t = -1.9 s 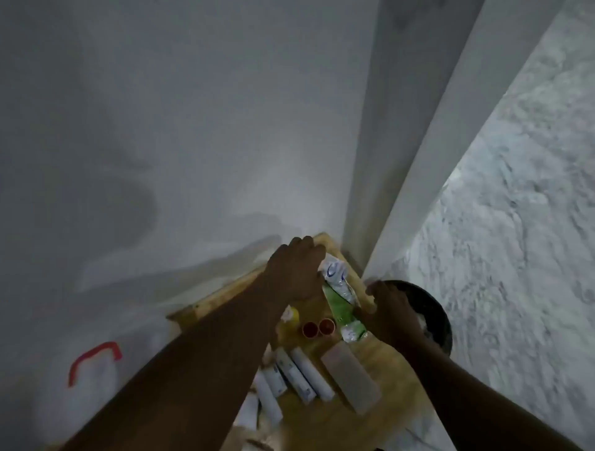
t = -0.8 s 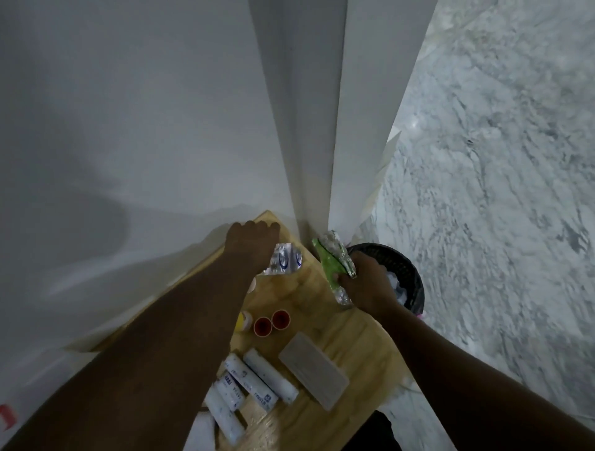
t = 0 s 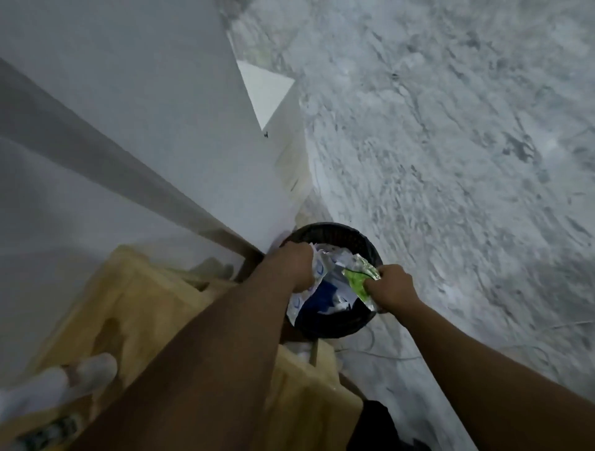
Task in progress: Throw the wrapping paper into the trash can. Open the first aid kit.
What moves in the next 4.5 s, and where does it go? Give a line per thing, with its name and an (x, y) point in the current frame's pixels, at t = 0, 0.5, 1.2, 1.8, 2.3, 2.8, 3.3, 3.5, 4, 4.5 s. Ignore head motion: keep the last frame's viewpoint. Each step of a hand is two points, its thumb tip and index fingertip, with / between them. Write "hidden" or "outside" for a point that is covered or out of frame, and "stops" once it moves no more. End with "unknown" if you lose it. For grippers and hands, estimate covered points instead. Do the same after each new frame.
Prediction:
white and blue wrapper: (309, 282) (324, 283) hidden hidden hidden hidden hidden hidden hidden hidden
green foil wrapper: (360, 278) (350, 293) hidden hidden hidden hidden hidden hidden hidden hidden
left hand: (311, 282)/(303, 272) (323, 299)/(313, 286) (20, 320)/(30, 246) unknown
right hand: (370, 285)/(377, 290) (355, 294)/(356, 303) (138, 262)/(158, 259) unknown

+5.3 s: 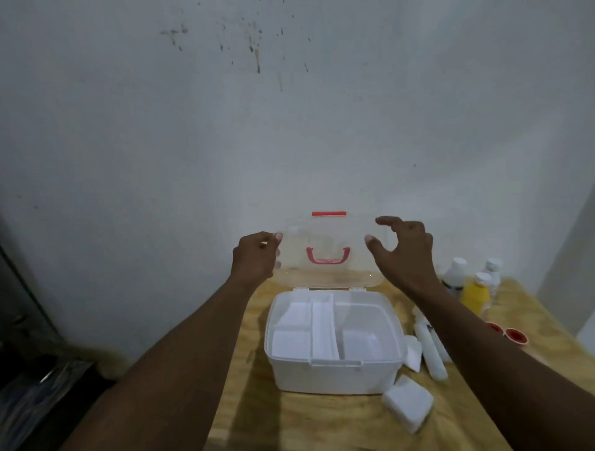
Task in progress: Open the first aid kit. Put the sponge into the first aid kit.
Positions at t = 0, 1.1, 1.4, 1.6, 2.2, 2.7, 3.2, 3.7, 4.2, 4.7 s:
white first aid box with clear lid and red handle: (335, 344) (334, 339) (328, 334) (326, 323) (337, 324) (344, 324) stops
flat translucent plastic case: (560, 399) (560, 399) (560, 399) (560, 399) (560, 399) (553, 399) (446, 276) (359, 317) (362, 328) hidden
left hand: (280, 232)/(283, 241) (277, 294)/(276, 301) (272, 297)/(274, 302) (271, 289)/(275, 295) (282, 293)/(285, 300) (290, 296)/(291, 300) (289, 296)/(291, 300) (290, 296)/(295, 303) stops
right hand: (368, 238)/(375, 224) (385, 296)/(385, 295) (387, 300)/(383, 293) (381, 290)/(378, 286) (448, 302)/(443, 303) (537, 370)/(560, 375) (431, 243)/(450, 244) (364, 318)/(368, 308) (364, 297)/(366, 315) (340, 270)/(330, 300)

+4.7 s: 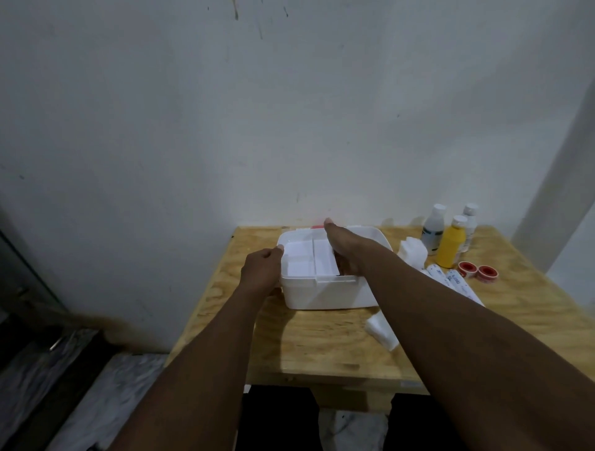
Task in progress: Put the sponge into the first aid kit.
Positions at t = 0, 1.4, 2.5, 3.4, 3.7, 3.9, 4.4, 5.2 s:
white square sponge pad: (381, 330) (395, 328) (392, 297) (280, 214) (280, 225) (286, 225) (292, 234) (299, 238)
white square sponge pad: (414, 249) (414, 249) (418, 240) (327, 219) (296, 255) (294, 260) (297, 262) (298, 262)
left hand: (279, 245)/(285, 253) (410, 334)/(400, 312) (406, 297)/(395, 286) (270, 205)/(264, 207) (268, 225)/(268, 223) (272, 221)/(274, 223) (276, 233)/(286, 221) (287, 232)/(284, 238)
right hand: (327, 219)/(318, 248) (405, 299)/(407, 287) (411, 247)/(421, 241) (342, 222)/(335, 214) (309, 251)/(304, 244) (302, 255)/(297, 251) (305, 256)/(304, 249) (308, 257)/(305, 254)

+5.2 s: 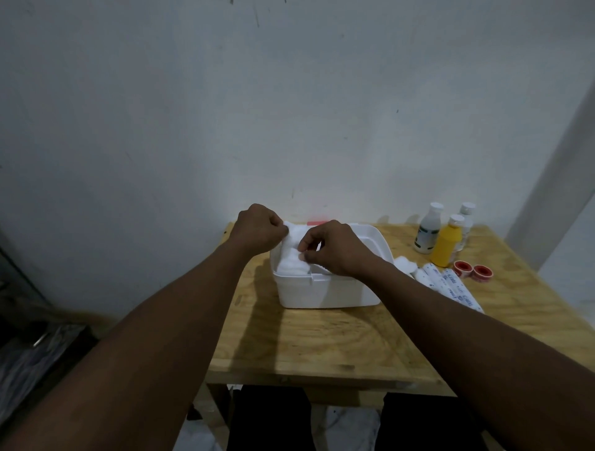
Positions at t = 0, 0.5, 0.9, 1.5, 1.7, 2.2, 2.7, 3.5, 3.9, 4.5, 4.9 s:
white square sponge pad: (404, 265) (404, 265) (404, 265) (411, 261) (421, 252) (434, 228) (357, 216) (293, 251) stops
white square sponge pad: (400, 296) (400, 296) (400, 296) (409, 304) (412, 304) (383, 298) (298, 211) (268, 219) (289, 222) (294, 233) (291, 234)
left hand: (282, 229)/(279, 235) (286, 232)/(279, 226) (370, 230)/(369, 227) (401, 292)/(399, 290) (405, 279)/(399, 287) (429, 280)/(421, 271) (301, 205)/(304, 201) (268, 215)/(263, 215) (285, 209)/(283, 210) (290, 229)/(280, 219) (286, 231)/(278, 227)
right hand: (304, 256)/(301, 252) (307, 245)/(302, 244) (410, 224)/(407, 228) (418, 261)/(419, 269) (438, 251)/(438, 257) (453, 226)/(440, 220) (372, 217)/(365, 206) (311, 225)/(298, 221) (307, 231)/(301, 230) (311, 233)/(306, 228) (299, 227)/(299, 233)

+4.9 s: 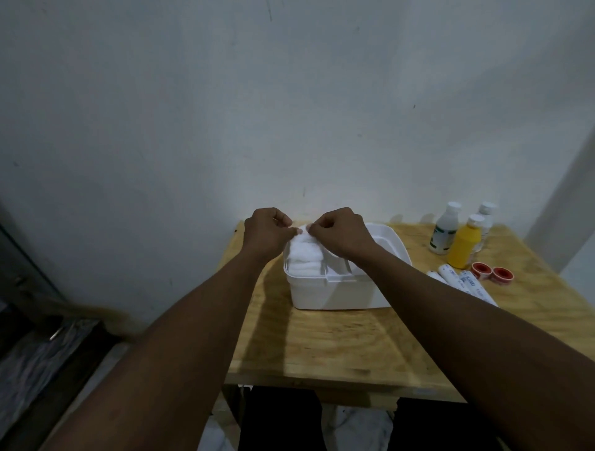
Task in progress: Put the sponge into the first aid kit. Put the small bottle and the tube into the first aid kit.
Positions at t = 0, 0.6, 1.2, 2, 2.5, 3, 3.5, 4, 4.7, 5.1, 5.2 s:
short white wrapped roll: hidden hidden (441, 291) (336, 256) (334, 262) stops
red tape roll: (481, 271) (481, 271) (481, 271) (481, 271) (481, 271) (463, 246) (442, 218) (419, 186) (335, 221) (335, 228) (336, 231)
red tape roll: (502, 275) (502, 275) (502, 275) (502, 275) (503, 275) (504, 276) (502, 278) (460, 177) (330, 245) stops
left hand: (299, 230)/(290, 227) (280, 227)/(285, 240) (284, 234)/(291, 247) (285, 232)/(288, 246) (309, 183)/(307, 192) (500, 279)/(489, 273) (498, 274)/(484, 275) (427, 190)/(417, 189) (338, 221)/(332, 217) (337, 229)/(331, 226) (335, 230)/(332, 227)
right hand: (312, 227)/(312, 233) (357, 208)/(354, 212) (443, 286)/(446, 284) (334, 252)/(334, 251) (425, 194)/(416, 197) (508, 279)/(505, 271) (504, 278)/(509, 279) (460, 174)/(464, 183) (338, 243)/(330, 244) (363, 234)/(356, 235) (363, 236)/(355, 236)

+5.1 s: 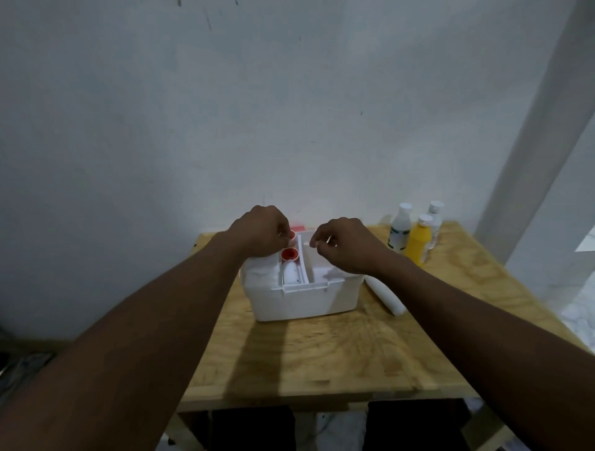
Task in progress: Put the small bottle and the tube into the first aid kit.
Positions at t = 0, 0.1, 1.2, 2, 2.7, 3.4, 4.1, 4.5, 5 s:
long white wrapped tube: (386, 296) (386, 296) (379, 257) (312, 277) (313, 281) (314, 281) stops
long white wrapped tube with blue print: hidden hidden hidden hidden (410, 290) (329, 263) (331, 275) (341, 272) (341, 272)
left hand: (293, 238)/(288, 235) (292, 239)/(289, 236) (252, 238)/(252, 247) (300, 252)/(304, 245) (318, 272)/(318, 270) (317, 270)/(317, 267) (312, 269)/(317, 270) (317, 268)/(318, 269) (318, 265)/(318, 261)
right hand: (318, 241)/(311, 243) (318, 243)/(310, 244) (371, 243)/(375, 231) (324, 268)/(314, 258) (400, 276)/(406, 272) (325, 258)/(327, 240) (330, 272)/(327, 267) (382, 218)/(381, 210) (421, 233)/(425, 224)

